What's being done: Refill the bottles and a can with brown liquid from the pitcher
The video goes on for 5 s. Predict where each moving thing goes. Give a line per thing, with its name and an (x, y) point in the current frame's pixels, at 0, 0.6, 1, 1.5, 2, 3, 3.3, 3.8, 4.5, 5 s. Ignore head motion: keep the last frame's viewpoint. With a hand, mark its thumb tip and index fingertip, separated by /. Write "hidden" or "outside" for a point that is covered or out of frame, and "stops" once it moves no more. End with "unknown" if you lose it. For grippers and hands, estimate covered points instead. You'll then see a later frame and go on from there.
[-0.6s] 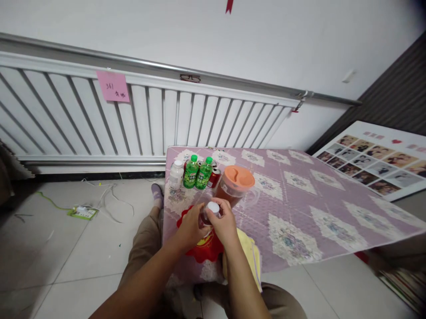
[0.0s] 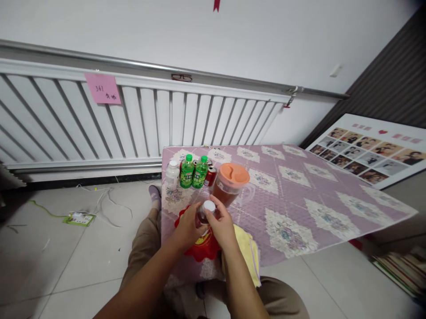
yellow cloth: (247, 253) (247, 253) (247, 253) (247, 253) (247, 253) (240, 241) (253, 240) (208, 203) (210, 206) (216, 207)
right hand: (206, 208)/(207, 196) (205, 209)/(208, 197) (207, 209)/(209, 197) (205, 209)/(212, 196) (224, 214)/(228, 203) (237, 256)/(236, 240) (259, 244)/(258, 237) (204, 223)/(207, 201) (207, 220)/(210, 191) (215, 215)/(215, 197)

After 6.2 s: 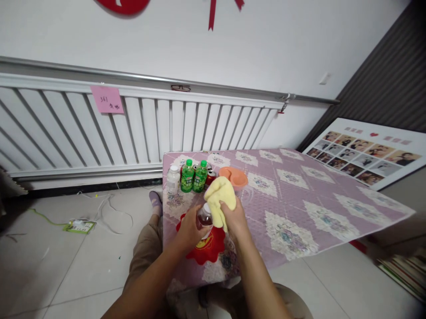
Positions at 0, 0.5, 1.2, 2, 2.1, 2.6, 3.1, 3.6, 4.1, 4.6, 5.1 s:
clear plastic bottle with white cap and printed label: (204, 219) (202, 219) (201, 219) (199, 219) (197, 214) (202, 206) (204, 203) (207, 208) (201, 202) (198, 203) (200, 213)
yellow cloth: (220, 200) (221, 209) (211, 210) (230, 216) (236, 219) (222, 221) (234, 228) stops
left hand: (207, 227)/(201, 205) (204, 229)/(201, 206) (205, 228)/(202, 209) (201, 221)/(196, 204) (200, 217)/(194, 200) (205, 214)/(197, 197) (204, 205)/(195, 189) (211, 214)/(197, 194) (204, 206)/(190, 190) (198, 205)/(186, 189) (199, 214)/(189, 194)
right hand: (220, 200)/(224, 193) (219, 210)/(224, 204) (202, 221)/(219, 204) (224, 220)/(234, 211) (228, 222)/(241, 214) (211, 225)/(215, 211) (229, 220)/(214, 218) (227, 221)/(215, 220) (227, 219)/(221, 216) unknown

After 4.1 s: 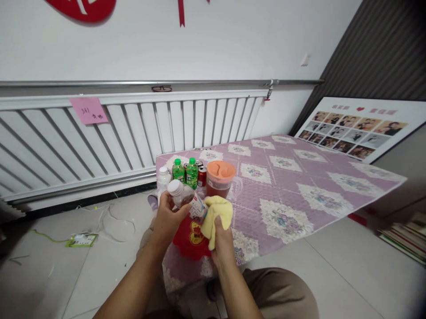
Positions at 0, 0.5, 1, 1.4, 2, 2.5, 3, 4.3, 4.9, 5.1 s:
clear plastic bottle with white cap and printed label: (188, 199) (183, 200) (186, 210) (181, 207) (186, 208) (178, 205) (174, 205) (198, 229) (223, 222) (254, 214)
yellow cloth: (217, 218) (217, 219) (217, 220) (224, 221) (204, 236) (204, 237) hidden (245, 236) stops
left hand: (190, 203)/(177, 189) (183, 202)/(171, 189) (184, 211)/(175, 193) (179, 207)/(169, 191) (185, 207)/(174, 188) (176, 202)/(167, 186) (173, 203)/(162, 187) (199, 234)/(194, 207) (184, 209)/(184, 201) (172, 209)/(173, 208)

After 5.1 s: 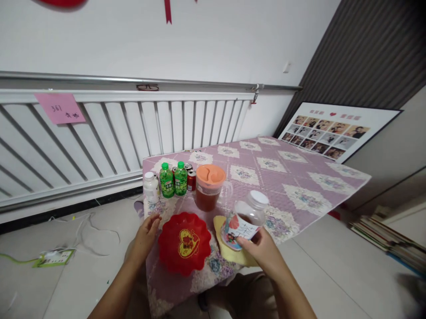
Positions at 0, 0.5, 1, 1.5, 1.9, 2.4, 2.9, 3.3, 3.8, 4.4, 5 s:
clear plastic bottle with white cap and printed label: (244, 222) (262, 209) (255, 188) (249, 183) (248, 182) (244, 181) stops
yellow cloth: (231, 245) (231, 245) (231, 245) (231, 245) (231, 245) (231, 245) (230, 234) (191, 230) (172, 242) (183, 249) (185, 230)
left hand: (159, 218)/(160, 216) (156, 219)/(161, 219) (157, 224)/(160, 222) (158, 224)/(159, 224) (158, 225)/(159, 224) (162, 221)/(164, 220) (163, 224)/(166, 219) (165, 224)/(168, 220) stops
right hand: (235, 236)/(238, 222) (253, 214)/(257, 212) (247, 194)/(253, 192) (243, 193)/(247, 190) (241, 192)/(248, 186) (255, 215)/(257, 210) (229, 235)/(231, 223) (190, 232)/(193, 213) (170, 255)/(167, 235) (192, 255)/(180, 247) (187, 245)/(183, 225)

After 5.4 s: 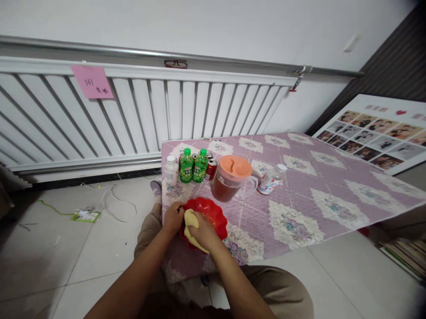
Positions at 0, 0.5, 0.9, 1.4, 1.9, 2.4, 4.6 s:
yellow cloth: (193, 228) (201, 227) (198, 223) (199, 231) (194, 224) (230, 227) (209, 241)
right hand: (191, 227)/(189, 212) (208, 208)/(206, 204) (192, 226)/(196, 206) (204, 242)/(195, 239) (197, 236)/(187, 231) (215, 227)/(212, 224) (209, 245)/(197, 238)

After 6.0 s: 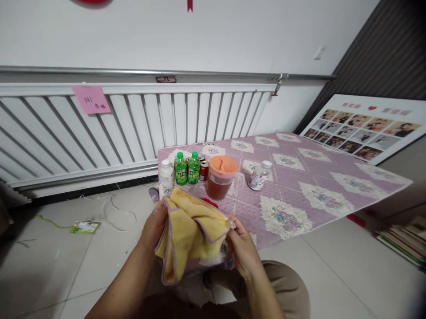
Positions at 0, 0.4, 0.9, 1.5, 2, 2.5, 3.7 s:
yellow cloth: (190, 232) (184, 237) (199, 237) (220, 236) (271, 214) (299, 199) (250, 225)
right hand: (222, 222)/(224, 215) (233, 218)/(227, 215) (209, 218)/(208, 219) (286, 209)/(299, 214) (388, 185)/(401, 186) (410, 208)/(407, 207) (298, 232)/(297, 236)

